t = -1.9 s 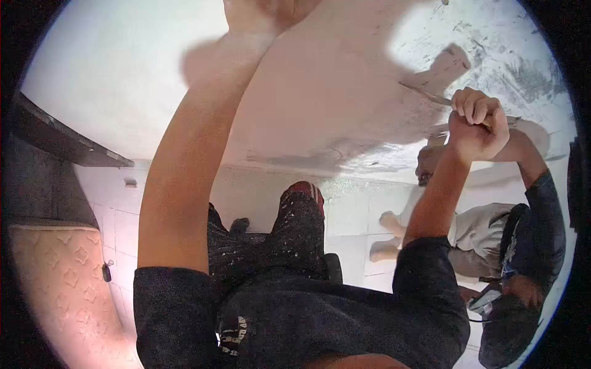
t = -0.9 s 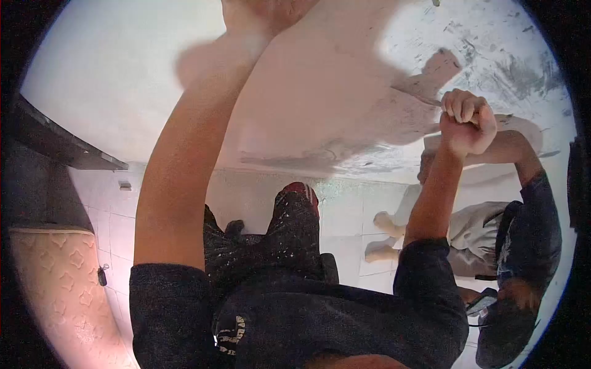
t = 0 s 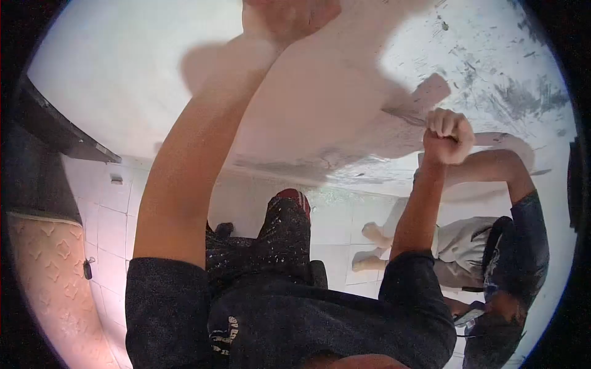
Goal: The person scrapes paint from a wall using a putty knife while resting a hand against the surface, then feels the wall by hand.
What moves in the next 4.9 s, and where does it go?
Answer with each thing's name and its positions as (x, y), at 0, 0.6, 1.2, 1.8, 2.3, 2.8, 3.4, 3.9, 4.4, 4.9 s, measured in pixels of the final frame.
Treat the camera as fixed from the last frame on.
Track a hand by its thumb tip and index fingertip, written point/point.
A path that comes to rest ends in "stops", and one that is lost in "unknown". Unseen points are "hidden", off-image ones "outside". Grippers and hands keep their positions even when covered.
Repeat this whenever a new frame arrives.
putty knife with wooden handle: (418, 121) (438, 134) (416, 126) (416, 139) (416, 150) (422, 114) (411, 119) hidden hidden hidden
left hand: outside outside outside outside outside outside outside outside (265, 130)/(249, 104) (263, 196)/(259, 183)
right hand: (466, 118)/(451, 136) (470, 148)/(460, 157) (459, 139)/(449, 153) (433, 174)/(431, 180) (469, 127)/(453, 147) (485, 123)/(464, 137) (463, 136)/(448, 143) (383, 133)/(382, 149) (322, 272)/(322, 277) (311, 271)/(313, 273)

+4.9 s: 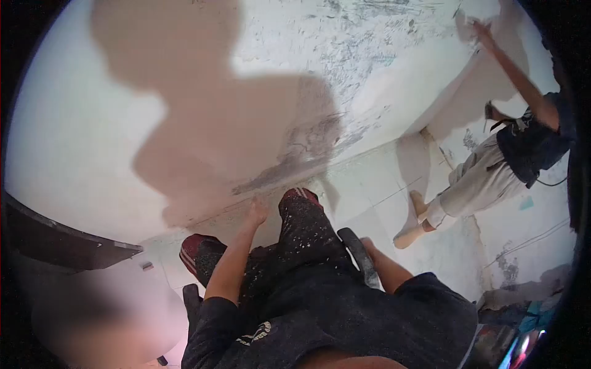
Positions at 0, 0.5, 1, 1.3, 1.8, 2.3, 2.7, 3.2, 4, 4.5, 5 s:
left hand: (268, 200)/(259, 192) (229, 214)/(228, 214) (130, 284)/(131, 279) (156, 321)/(161, 322) (168, 311)/(172, 312) (176, 285)/(178, 288) (184, 264)/(184, 267) (202, 233)/(202, 237) (170, 239)/(173, 238) (182, 270)/(183, 268) (180, 281)/(185, 283)
right hand: (351, 245)/(355, 246) (332, 244)/(334, 246) (320, 243)/(323, 245) (318, 234)/(322, 234) (518, 97)/(515, 110) (357, 267)/(357, 263) (354, 254)/(355, 254) (365, 268)/(362, 271) (372, 253)/(371, 249) (355, 246)/(352, 250) (356, 256)/(353, 258)

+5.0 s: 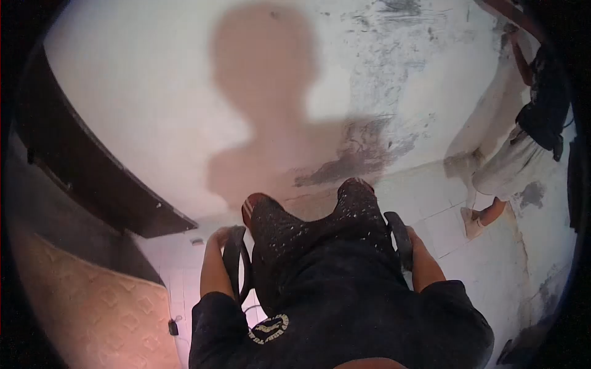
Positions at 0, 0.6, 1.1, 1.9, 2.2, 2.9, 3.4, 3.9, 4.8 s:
left hand: (235, 227)/(238, 231) (247, 208)/(243, 206) (251, 210)/(247, 218) (246, 209)/(246, 218) (249, 209)/(248, 217) (247, 209)/(247, 218) (230, 224)/(230, 234) (222, 237)/(225, 248) (217, 249)/(220, 259)
right hand: (395, 227)/(393, 232) (399, 189)/(403, 192) (389, 210)/(393, 213) (377, 206)/(380, 210) (376, 207)/(380, 211) (370, 202)/(373, 206) (369, 201)/(371, 206) (369, 200)/(371, 206) (356, 188)/(364, 200)

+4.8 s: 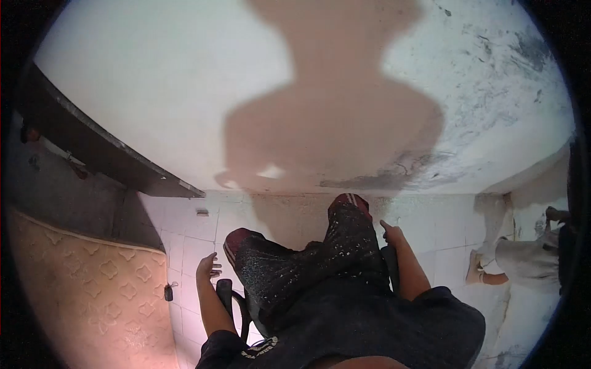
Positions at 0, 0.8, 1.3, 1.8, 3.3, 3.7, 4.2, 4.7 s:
putty knife with wooden handle: hidden hidden hidden hidden (428, 187) (454, 105) (453, 98) (455, 100)
left hand: (215, 253)/(216, 259) (220, 247)/(220, 253) (234, 231)/(226, 239) (238, 226)/(236, 225) (242, 213)/(238, 218) (234, 216)/(229, 221) (233, 219)/(229, 225) (265, 151)/(259, 144)
right hand: (379, 224)/(383, 236) (386, 239)/(382, 235) (397, 248)/(393, 244) (407, 251)/(404, 252) (439, 158)/(436, 172) (489, 86)/(478, 101) (487, 88)/(474, 103) (475, 93)/(469, 106)

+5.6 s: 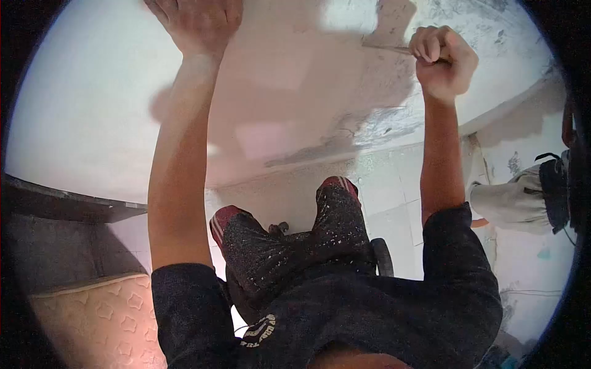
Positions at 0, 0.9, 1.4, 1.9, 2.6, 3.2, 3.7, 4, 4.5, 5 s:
putty knife with wooden handle: (403, 50) (395, 39) (392, 37) (389, 41) (378, 53) (368, 56) (369, 55) (416, 50) (391, 226) hidden
left hand: outside outside outside outside outside outside outside outside (250, 2)/outside (324, 90)/(341, 57)
right hand: (458, 40)/(442, 58) (462, 31)/(445, 57) (455, 27)/(442, 51) (449, 31)/(431, 50) (409, 26)/(409, 42) (390, 30)/(396, 55) (396, 38)/(398, 59) (460, 48)/(447, 66) (392, 183)/(396, 201) (372, 241)/(368, 243)

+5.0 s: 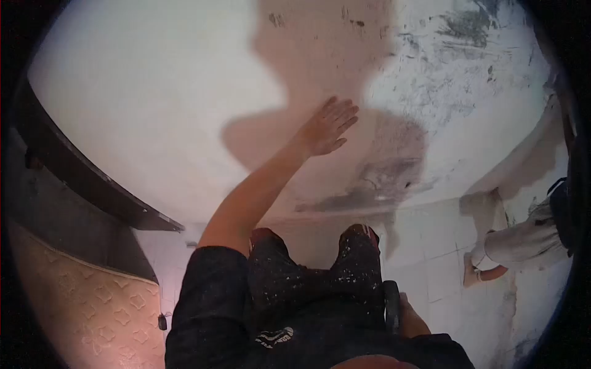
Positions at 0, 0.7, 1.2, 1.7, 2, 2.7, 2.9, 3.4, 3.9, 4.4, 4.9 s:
putty knife with wooden handle: hidden hidden (449, 283) (365, 114) (361, 83) (354, 81) (347, 85) (339, 81) (331, 81) (326, 95) (324, 85)
left hand: (345, 136)/(357, 110) (335, 116)/(333, 91) (308, 85)/(309, 65) (309, 85)/(309, 61) (311, 85)/(310, 62) (309, 87)/(309, 63) stops
right hand: (387, 291)/(383, 293) (397, 316)/(394, 318) (474, 243)/(464, 258) (394, 83)/(389, 104) (404, 58)/(393, 76) (386, 55)/(379, 70) (372, 52)/(365, 68) (360, 48)/(359, 66) (354, 45)/(349, 63) (333, 56)/(337, 73) (345, 51)/(340, 70)

